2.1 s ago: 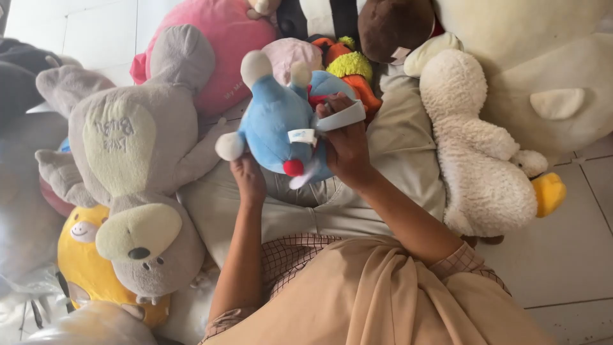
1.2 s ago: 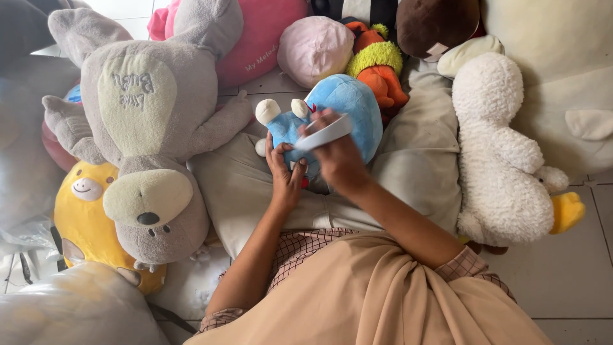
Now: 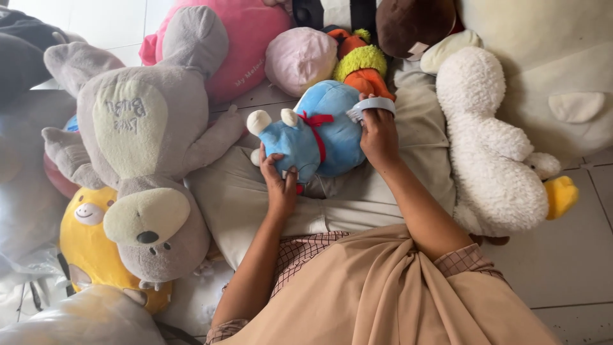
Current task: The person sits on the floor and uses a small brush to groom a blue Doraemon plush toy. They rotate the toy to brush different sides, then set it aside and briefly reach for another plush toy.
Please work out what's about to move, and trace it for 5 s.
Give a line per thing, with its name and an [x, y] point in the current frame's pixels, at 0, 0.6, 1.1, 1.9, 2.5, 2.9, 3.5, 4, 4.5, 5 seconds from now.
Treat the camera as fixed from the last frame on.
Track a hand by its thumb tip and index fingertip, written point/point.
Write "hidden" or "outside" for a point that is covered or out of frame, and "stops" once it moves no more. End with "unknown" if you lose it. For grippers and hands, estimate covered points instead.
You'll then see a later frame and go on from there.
blue Doraemon plush toy: [311, 134] [315, 134] [315, 135] [296, 119] [300, 125] [303, 124] [299, 126] [312, 133] [331, 135] [326, 134]
small pale brush with loop handle: [371, 108] [384, 114] [369, 118] [360, 128] [339, 144] [343, 141] [345, 133] [358, 119] [383, 113] [391, 110]
left hand: [293, 167]/[282, 156] [282, 166]/[285, 150] [313, 127]/[286, 97] [295, 154]/[282, 150] [312, 178]/[315, 167] [313, 180]/[315, 171] [308, 182]/[311, 172] [325, 190]/[331, 185] [323, 143]/[328, 125] [302, 97]/[292, 92]
right hand: [359, 118]/[359, 101] [373, 121]/[382, 100] [355, 128]/[362, 106] [348, 137]/[351, 116] [322, 157]/[315, 144] [338, 139]/[332, 127] [332, 136]/[328, 122] [343, 124]/[340, 111] [371, 125]/[378, 108] [373, 118]/[375, 109]

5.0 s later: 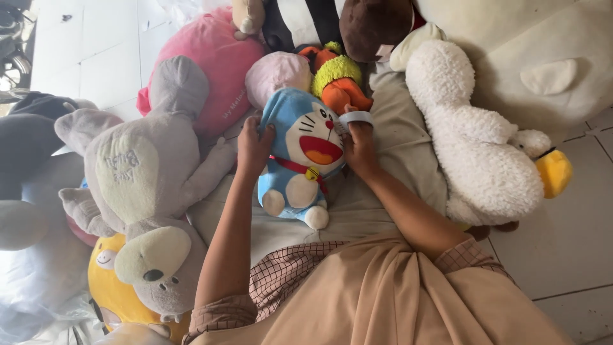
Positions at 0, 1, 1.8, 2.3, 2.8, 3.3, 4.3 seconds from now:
blue Doraemon plush toy: [301, 153] [288, 127] [293, 137] [294, 139] [295, 140] [301, 147] [286, 144]
small pale brush with loop handle: [356, 119] [344, 124] [351, 117] [354, 118] [352, 117] [351, 119] [336, 129]
left hand: [270, 123]/[263, 120] [295, 143]/[251, 120] [300, 162]/[268, 141] [300, 165]/[268, 144] [302, 169]/[273, 148] [310, 181]/[292, 158] [285, 174]/[256, 159]
right hand: [341, 130]/[341, 121] [337, 131]/[335, 111] [339, 126]/[339, 113] [343, 125]/[344, 116] [335, 126]/[340, 106] [338, 124]/[343, 124] [325, 138]/[322, 121]

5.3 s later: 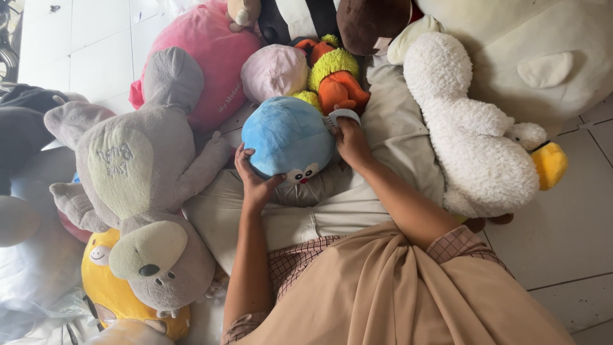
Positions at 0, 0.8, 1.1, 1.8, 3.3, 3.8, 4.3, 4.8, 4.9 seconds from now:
blue Doraemon plush toy: [287, 140] [265, 154] [265, 152] [259, 149] [260, 145] [268, 151] stops
small pale brush with loop handle: [342, 118] [277, 141] [327, 126] [302, 145] [327, 140] [334, 130] [334, 134] [328, 136] [313, 144]
left hand: [286, 174]/[254, 154] [249, 141]/[245, 122] [249, 143]/[244, 124] [243, 138]/[238, 123] [230, 132]/[227, 118] [274, 152]/[255, 134] [274, 155]/[257, 137] [265, 155]/[249, 138] [268, 155]/[251, 138]
right hand: [331, 123]/[332, 115] [267, 154]/[256, 140] [313, 135]/[312, 125] [295, 152]/[286, 140] [311, 149]/[321, 132] [322, 135]/[325, 128] [323, 139]/[326, 130] [318, 143]/[314, 139] [307, 152]/[299, 135]

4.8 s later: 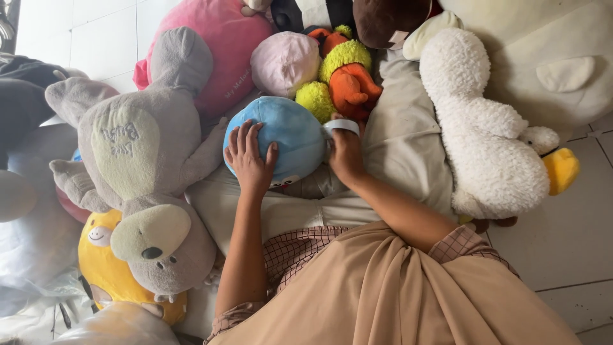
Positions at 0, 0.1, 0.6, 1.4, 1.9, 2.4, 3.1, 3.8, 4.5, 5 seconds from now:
blue Doraemon plush toy: [277, 140] [278, 140] [277, 143] [284, 146] [286, 146] [285, 146] [291, 145] [288, 145] [284, 145] [280, 144]
small pale brush with loop handle: [340, 127] [326, 134] [313, 140] [338, 120] [332, 123] [316, 130] [326, 107] [343, 122] [334, 129] [338, 128]
left hand: [275, 142]/[260, 125] [279, 143]/[262, 125] [294, 158]/[281, 142] [303, 169]/[296, 154] [307, 173]/[300, 163] [310, 178]/[302, 169] [314, 181]/[309, 172] [305, 173]/[299, 160] [300, 168]/[292, 155] [291, 157]/[283, 146]
right hand: [330, 134]/[326, 129] [319, 142]/[313, 124] [305, 149]/[293, 137] [331, 129]/[325, 120] [321, 129]/[313, 116] [306, 142]/[294, 129] [325, 118]/[312, 111] [337, 134]/[332, 119] [326, 139]/[316, 125] [326, 135]/[323, 122]

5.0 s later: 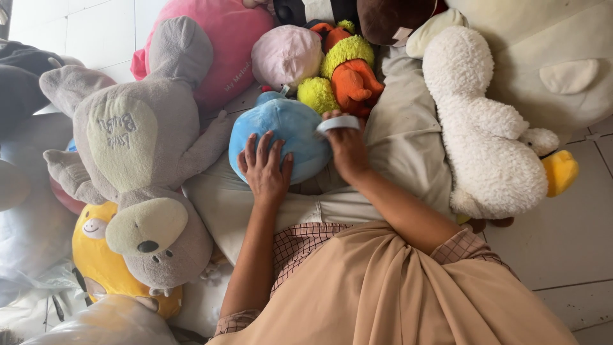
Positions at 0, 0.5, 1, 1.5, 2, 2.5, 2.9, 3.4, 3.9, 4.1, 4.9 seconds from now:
blue Doraemon plush toy: [280, 139] [278, 140] [289, 143] [286, 147] [272, 140] [291, 144] [297, 148] [300, 147] [306, 150] [308, 151] [310, 143]
small pale brush with loop handle: [338, 125] [350, 126] [335, 105] [336, 125] [332, 131] [343, 125] [330, 125] [335, 116] [336, 107] [359, 102] [365, 102]
left hand: [290, 153]/[282, 141] [287, 154]/[277, 144] [315, 181]/[308, 172] [280, 165]/[229, 154] [263, 175]/[229, 145] [284, 192]/[267, 160] [292, 193]/[283, 162] [302, 194]/[296, 164] [309, 199]/[308, 173] [314, 201]/[314, 175] [306, 100]/[296, 83]
right hand: [325, 131]/[323, 118] [349, 136]/[346, 121] [335, 115]/[326, 105] [328, 137]/[316, 122] [328, 143]/[326, 135] [343, 137]/[336, 125] [327, 135]/[320, 122] [334, 126]/[322, 116] [330, 117]/[321, 112] [353, 114]/[351, 100] [348, 114]/[351, 96]

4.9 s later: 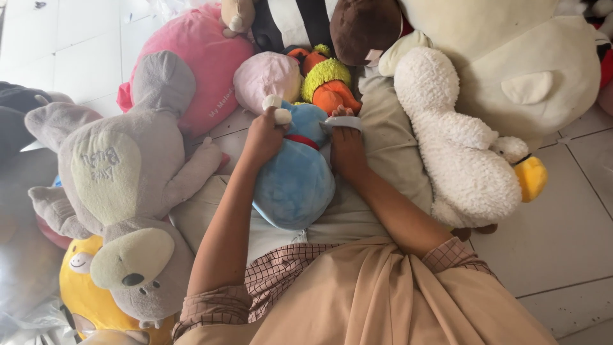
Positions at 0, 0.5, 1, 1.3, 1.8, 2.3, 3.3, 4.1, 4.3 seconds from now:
blue Doraemon plush toy: [294, 165] [272, 150] [277, 151] [274, 151] [277, 154] [281, 155] [277, 159] [272, 158] [268, 157]
small pale brush with loop handle: [343, 124] [340, 132] [351, 123] [340, 126] [349, 123] [348, 123] [339, 138] [347, 131] [330, 142]
left hand: [287, 125]/[277, 109] [279, 137]/[279, 128] [282, 134]/[284, 128] [284, 137]/[286, 133] [287, 139]/[288, 134] [299, 154]/[296, 143] [294, 175]/[305, 170] [275, 169]/[281, 166] [275, 169]/[279, 166]
right hand: [328, 135]/[329, 119] [331, 138]/[329, 123] [340, 131]/[341, 123] [330, 138]/[328, 132] [335, 129]/[333, 119] [339, 131]/[338, 116] [329, 146]/[324, 133] [341, 141]/[336, 129] [321, 152]/[315, 145]

